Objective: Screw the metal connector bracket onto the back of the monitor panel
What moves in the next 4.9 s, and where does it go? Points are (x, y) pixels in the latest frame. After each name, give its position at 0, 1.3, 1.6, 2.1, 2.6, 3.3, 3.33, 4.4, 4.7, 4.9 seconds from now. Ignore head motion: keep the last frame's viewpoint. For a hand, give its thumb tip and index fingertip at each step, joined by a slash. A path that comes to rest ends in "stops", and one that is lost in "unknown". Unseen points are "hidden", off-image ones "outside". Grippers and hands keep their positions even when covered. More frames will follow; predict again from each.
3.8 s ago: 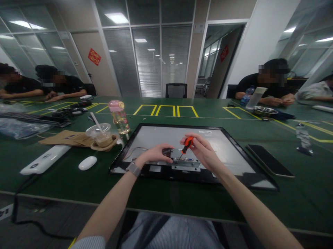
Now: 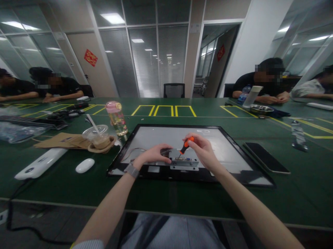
right hand: (188, 142)/(185, 138) (187, 143)/(185, 134) (187, 142)/(186, 134) (185, 144)/(185, 131) (184, 145)/(183, 134) (186, 144)/(185, 131) (185, 144)/(185, 132) (184, 147)/(183, 137) (186, 144)/(184, 131) (183, 146)/(182, 136)

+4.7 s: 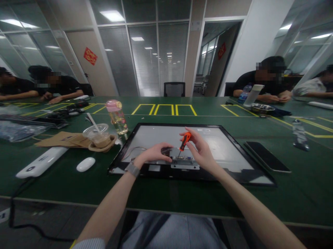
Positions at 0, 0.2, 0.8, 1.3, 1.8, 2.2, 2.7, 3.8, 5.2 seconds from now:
orange and black screwdriver: (183, 146) (183, 147) (182, 146) (182, 146) (182, 147) (182, 147) (181, 146) (180, 144) (200, 144)
right hand: (187, 143)/(185, 130) (184, 145)/(183, 135) (185, 145)/(182, 131) (182, 144)/(181, 132) (183, 144)/(181, 133) (182, 145)/(181, 135) (182, 143)/(180, 134) (182, 142)/(179, 128) (198, 139)/(202, 131)

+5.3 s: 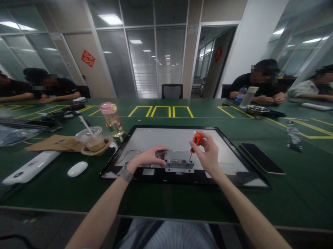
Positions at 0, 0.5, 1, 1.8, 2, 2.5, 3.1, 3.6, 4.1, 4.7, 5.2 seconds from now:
right hand: (192, 142)/(196, 134) (191, 143)/(194, 134) (199, 137)/(195, 135) (200, 138)/(195, 136) (199, 139)/(194, 136) (199, 137)/(195, 136) (198, 140)/(193, 135) (200, 142)/(195, 142) (199, 139)/(196, 137) (200, 139)/(198, 140) (202, 138)/(195, 136)

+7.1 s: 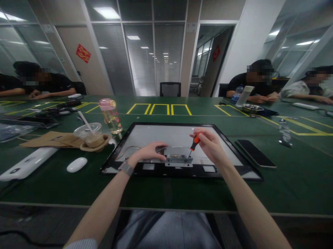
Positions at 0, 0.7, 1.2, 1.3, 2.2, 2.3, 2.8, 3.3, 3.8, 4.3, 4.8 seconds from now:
right hand: (199, 134)/(196, 133) (197, 135)/(196, 133) (199, 135)/(194, 132) (197, 135)/(194, 131) (193, 137)/(193, 129) (193, 137)/(194, 131) (199, 135)/(193, 133) (194, 136)/(193, 133) (194, 137)/(192, 131) (192, 139)/(193, 132) (192, 138)/(190, 127)

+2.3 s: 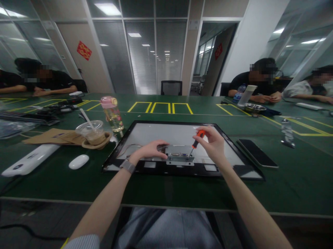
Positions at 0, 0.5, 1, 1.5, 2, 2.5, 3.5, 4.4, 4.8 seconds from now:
right hand: (195, 136)/(196, 130) (201, 135)/(195, 132) (196, 135)/(195, 133) (196, 136)/(194, 130) (194, 138)/(195, 131) (194, 138)/(191, 126) (199, 134)/(196, 128) stops

